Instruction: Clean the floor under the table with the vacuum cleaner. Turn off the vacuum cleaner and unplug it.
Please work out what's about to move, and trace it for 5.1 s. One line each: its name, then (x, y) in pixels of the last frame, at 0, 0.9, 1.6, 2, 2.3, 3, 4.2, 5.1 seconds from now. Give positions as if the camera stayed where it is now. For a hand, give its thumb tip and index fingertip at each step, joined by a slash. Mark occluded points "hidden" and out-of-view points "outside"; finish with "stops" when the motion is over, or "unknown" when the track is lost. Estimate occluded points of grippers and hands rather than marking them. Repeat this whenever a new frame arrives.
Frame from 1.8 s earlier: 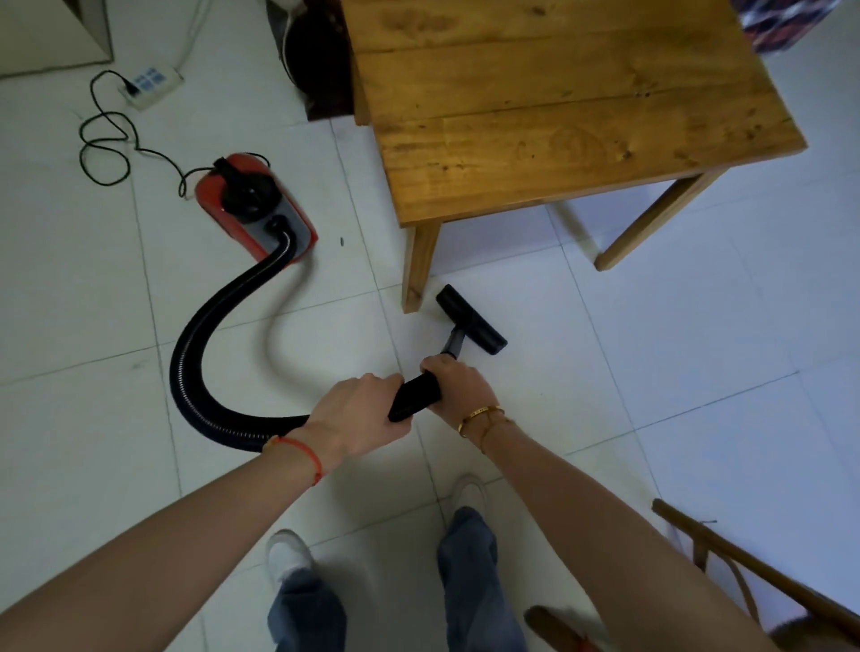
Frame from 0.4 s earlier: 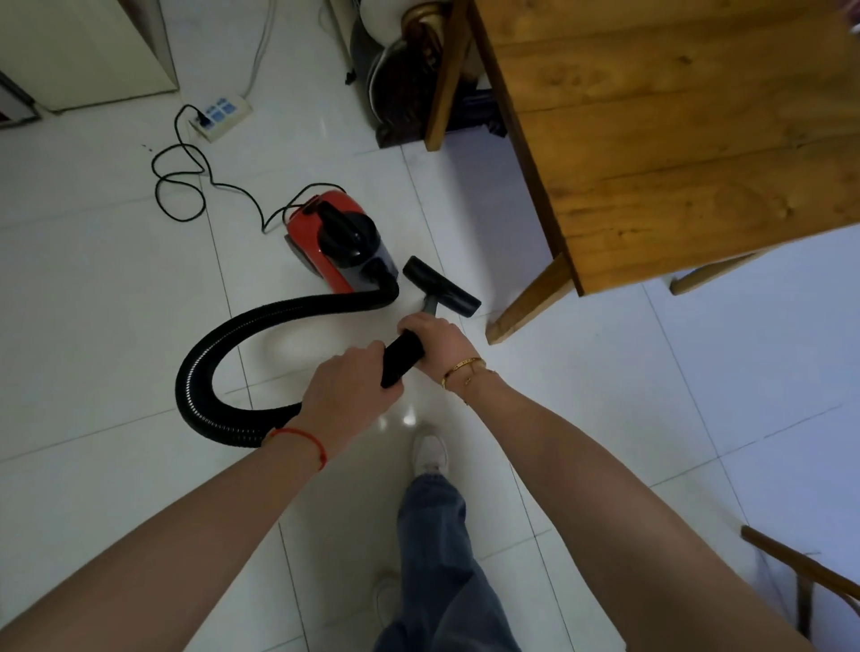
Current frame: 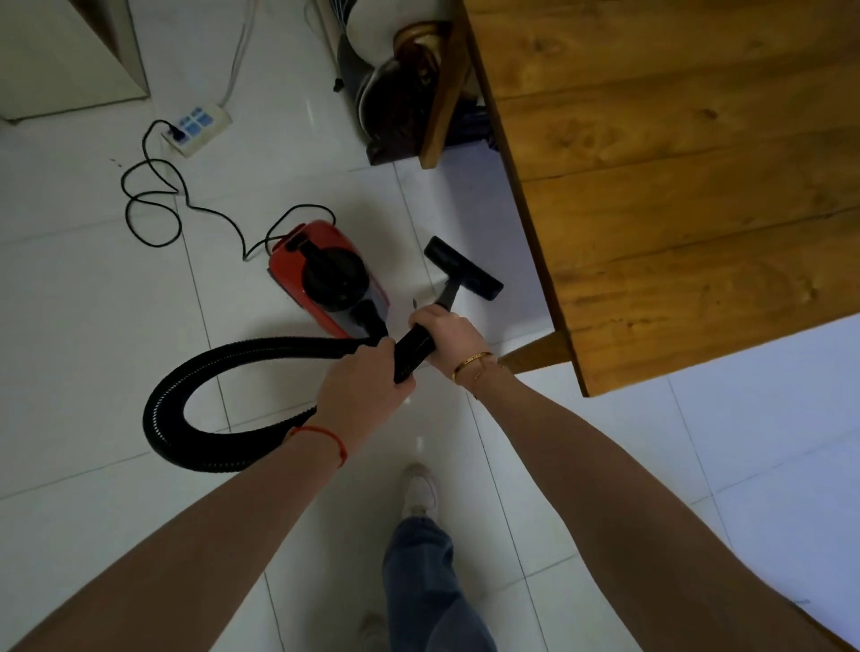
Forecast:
black ribbed vacuum hose with wand and nozzle: (164, 417) (75, 302) (130, 207) (189, 158) (186, 147) (111, 201) (338, 229) (410, 164)
left hand: (409, 366)/(389, 362) (297, 320)/(277, 304) (345, 222)/(323, 210) (393, 179)/(375, 167) (391, 175)/(373, 161) (290, 266)/(289, 249) (279, 191)/(309, 168) (290, 183)/(318, 130)
right hand: (425, 343)/(416, 330) (324, 319)/(323, 290) (369, 232)/(361, 213) (404, 188)/(405, 171) (403, 185)/(404, 169) (330, 283)/(337, 267) (384, 340)/(399, 323) (366, 295)/(407, 312)

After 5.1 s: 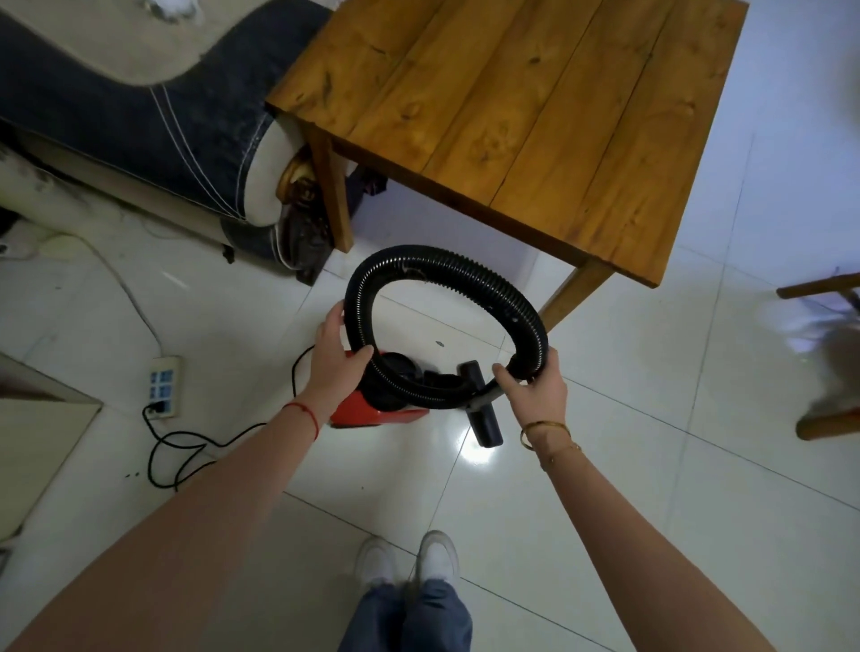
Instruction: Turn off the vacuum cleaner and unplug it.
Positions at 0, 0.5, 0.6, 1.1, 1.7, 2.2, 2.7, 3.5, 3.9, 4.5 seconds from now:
black ribbed vacuum hose with wand and nozzle: (437, 265) (451, 237) (450, 226) (462, 191) (447, 180) (427, 198) (457, 216) (426, 183) (430, 178) (423, 169)
left hand: (371, 351)/(352, 302) (393, 353)/(387, 326) (402, 350)/(391, 322) (447, 346)/(434, 324) (371, 406)/(364, 373) (362, 406)/(351, 380) (349, 414)/(339, 379) (371, 403)/(362, 363) (380, 386)/(387, 366) (373, 393)/(378, 372)
right hand: (496, 366)/(524, 350) (462, 397)/(516, 344) (448, 395)/(517, 334) (444, 354)/(510, 319) (449, 348)/(497, 323) (440, 343)/(473, 328) (434, 341)/(467, 330) (441, 341)/(483, 319) (448, 343)/(486, 317) (448, 339)/(476, 315)

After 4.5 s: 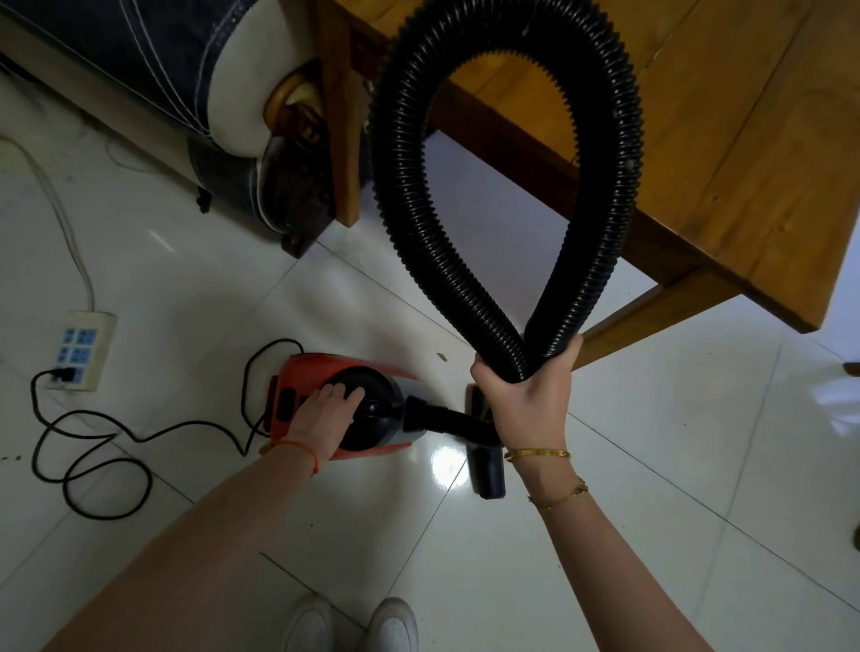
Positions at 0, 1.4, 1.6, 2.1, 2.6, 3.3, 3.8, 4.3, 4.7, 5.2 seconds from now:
red and black canister vacuum cleaner: (360, 406) (174, 349) (199, 327) (217, 302) (228, 301) (220, 301) stops
black ribbed vacuum hose with wand and nozzle: (508, 23) outside outside outside outside outside outside stops
black power cord with plug: (114, 436) (114, 436) (114, 436) (114, 436) (114, 436) (114, 436) (114, 436) (114, 436) (114, 436) (90, 415)
left hand: (345, 411)/(358, 383) (131, 330)/(131, 298) (163, 305)/(166, 277) (192, 286)/(195, 263) (202, 283)/(203, 261) (133, 282)/(134, 257) outside outside (10, 388)/outside (73, 372)/(43, 358)
right hand: (474, 356)/(532, 325) outside (61, 89)/(111, 19) (132, 107)/(198, 69) (129, 123)/(200, 64) (123, 158)/(213, 58) outside/(11, 117) outside (36, 357)/(26, 338) (38, 369)/(37, 362)

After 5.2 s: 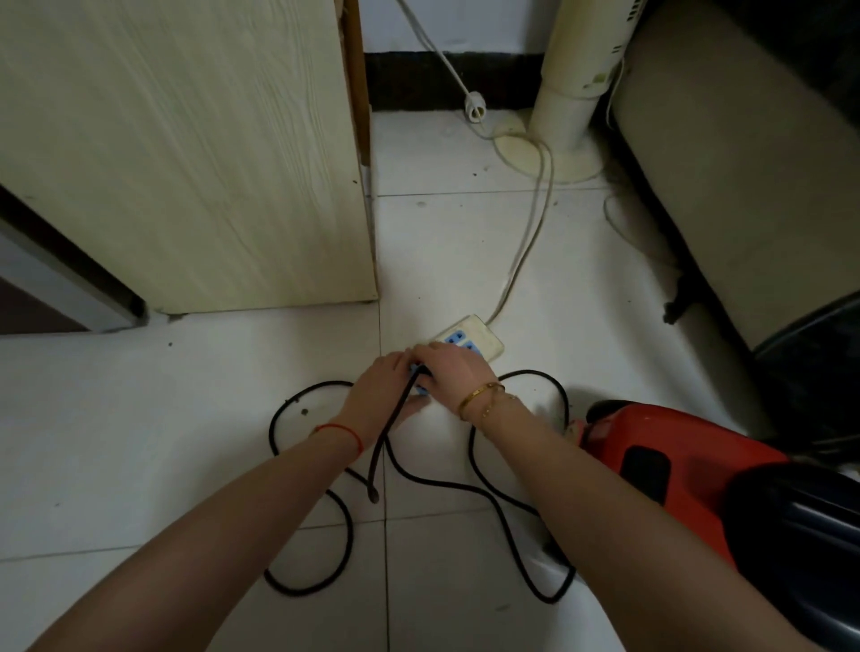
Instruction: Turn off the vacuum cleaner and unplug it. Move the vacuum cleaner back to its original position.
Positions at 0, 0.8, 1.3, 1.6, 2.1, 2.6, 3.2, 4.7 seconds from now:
red and black canister vacuum cleaner: (726, 504) (726, 504) (726, 504) (726, 504) (726, 504) (726, 504) (726, 504) (728, 579)
black power cord with plug: (386, 441) (396, 466) (391, 447) (402, 462) (429, 483) (447, 490) (651, 415) outside
left hand: (429, 395)/(418, 354) (430, 398)/(413, 362) (424, 398)/(405, 353) (411, 388)/(405, 346) (425, 468)/(429, 467) (465, 446)/(432, 493) (652, 389)/(605, 399) outside
right hand: (419, 371)/(419, 360) (424, 376)/(416, 358) (441, 303)/(427, 290) (453, 337)/(451, 331) (498, 369)/(494, 363) (580, 365)/(583, 356) (676, 341)/(661, 332) outside

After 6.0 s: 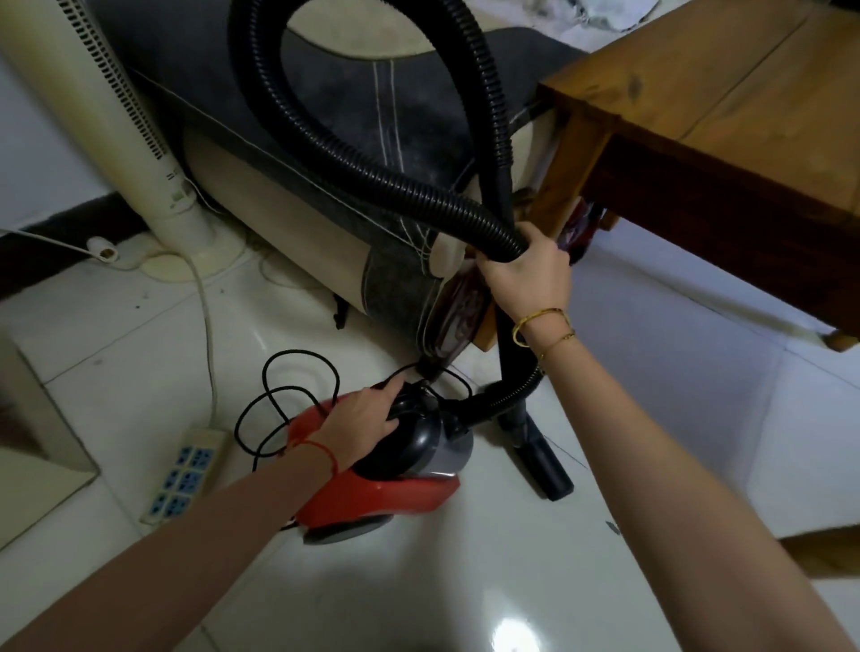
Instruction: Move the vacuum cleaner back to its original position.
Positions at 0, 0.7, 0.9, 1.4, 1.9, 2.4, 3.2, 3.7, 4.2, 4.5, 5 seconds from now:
red and black canister vacuum cleaner: (383, 460) (129, 566) hidden hidden hidden hidden hidden hidden hidden hidden hidden
black ribbed vacuum hose with wand and nozzle: (269, 47) outside hidden hidden hidden hidden hidden hidden hidden hidden hidden
black power cord with plug: (282, 397) outside hidden hidden hidden hidden hidden hidden hidden hidden hidden
left hand: (396, 414)/(401, 378) (36, 444)/(102, 312) unknown

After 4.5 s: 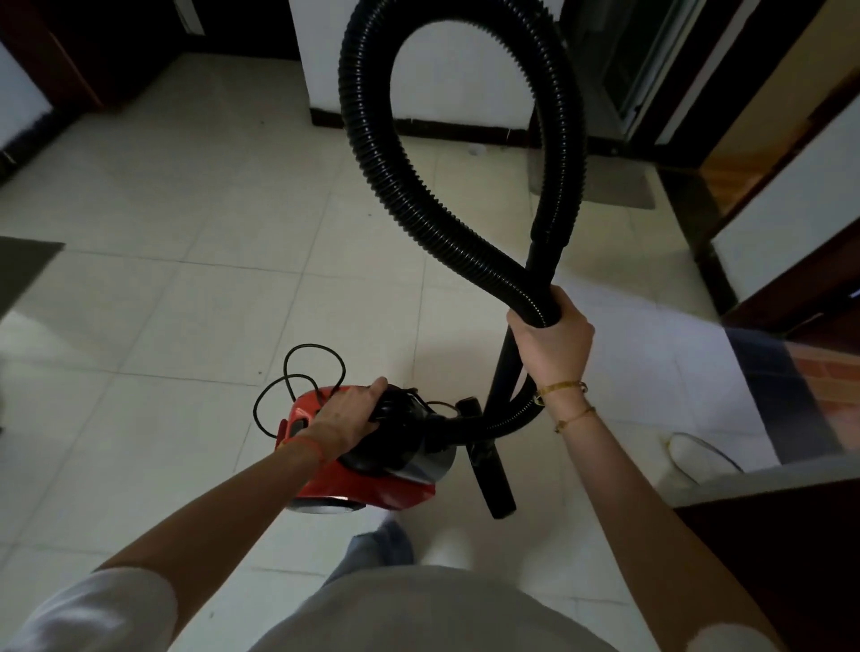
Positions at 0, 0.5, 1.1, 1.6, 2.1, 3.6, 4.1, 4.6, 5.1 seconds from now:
red and black canister vacuum cleaner: (372, 448) (300, 264) (274, 121) (273, 52) (313, 22) (370, 103) stops
black ribbed vacuum hose with wand and nozzle: (450, 8) outside outside outside outside (367, 13) (362, 22) (382, 17) (384, 16)
black power cord with plug: (296, 380) (230, 156) (216, 10) outside outside (360, 51) (362, 57) (356, 53) (356, 53)
left hand: (372, 418)/(380, 387) (305, 243)/(312, 224) (280, 112)/(283, 99) (280, 48)/(285, 36) (316, 20)/(320, 11) (373, 103)/(376, 97) (376, 109)/(379, 104) (373, 108)/(375, 98) (368, 90)/(367, 81)
right hand: (515, 308)/(522, 300) (396, 134)/(404, 128) (338, 14)/(343, 6) outside outside (397, 69)/(401, 64) (394, 75)/(402, 66) (385, 73)/(405, 63) (382, 71)/(396, 56)

